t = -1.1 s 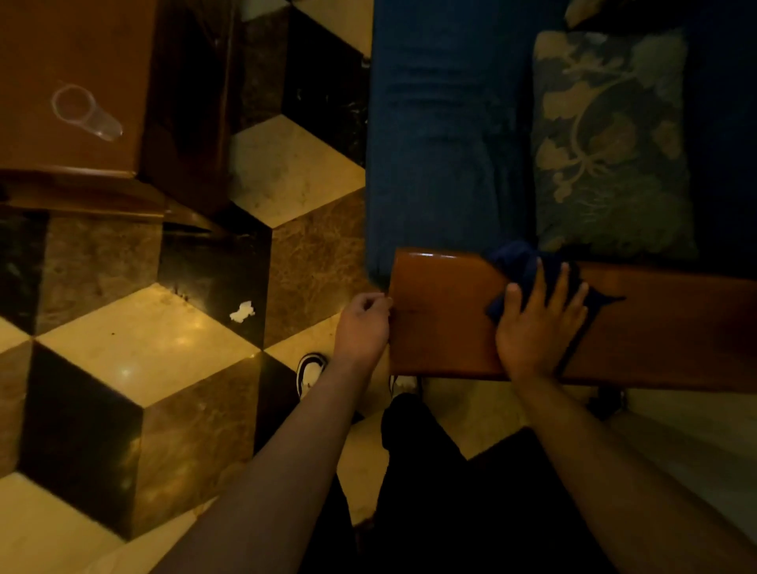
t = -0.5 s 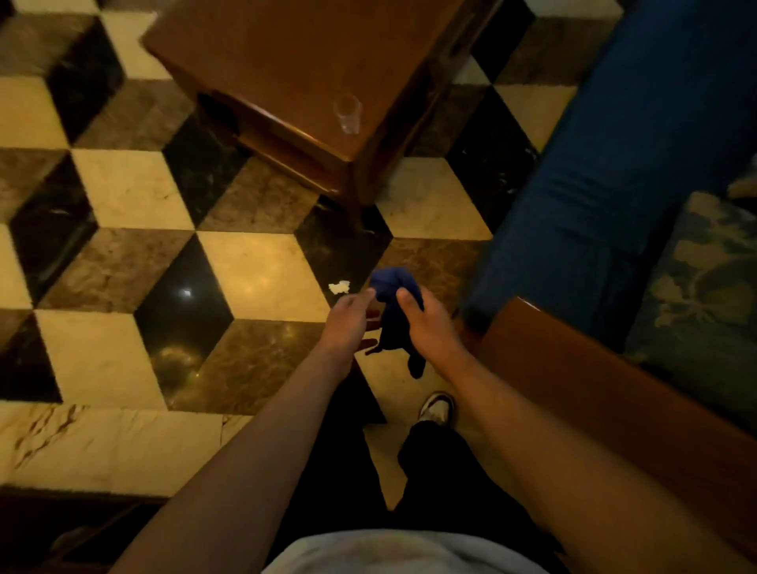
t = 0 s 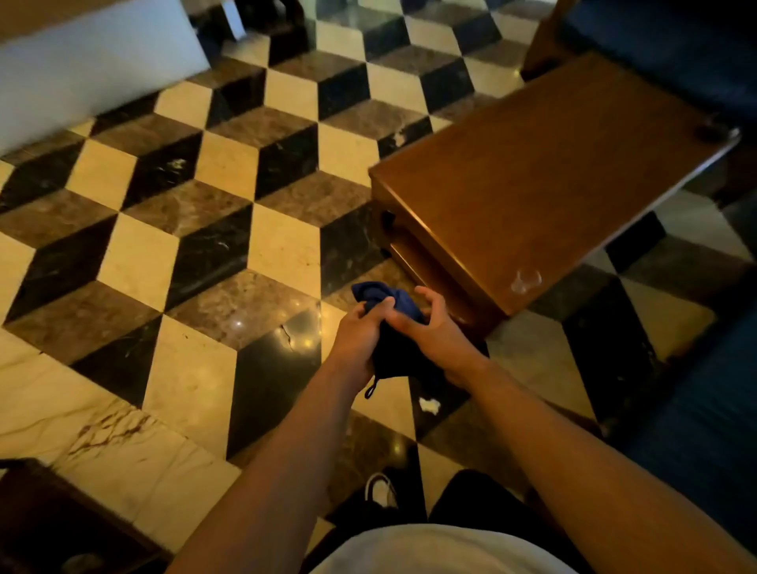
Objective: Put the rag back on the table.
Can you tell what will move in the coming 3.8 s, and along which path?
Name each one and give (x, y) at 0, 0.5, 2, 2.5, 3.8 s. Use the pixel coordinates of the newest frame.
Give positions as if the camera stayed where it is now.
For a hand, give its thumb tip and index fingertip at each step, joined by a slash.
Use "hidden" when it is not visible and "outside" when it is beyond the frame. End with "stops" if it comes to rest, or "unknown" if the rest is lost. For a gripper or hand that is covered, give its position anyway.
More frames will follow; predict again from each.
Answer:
blue rag: (392, 328) (313, 164) outside outside (599, 56)
left hand: (393, 302)/(392, 303) (292, 134)/(294, 142) outside outside (606, 45)/(612, 54)
right hand: (383, 317)/(408, 295) (328, 136)/(321, 144) outside outside (580, 67)/(578, 78)

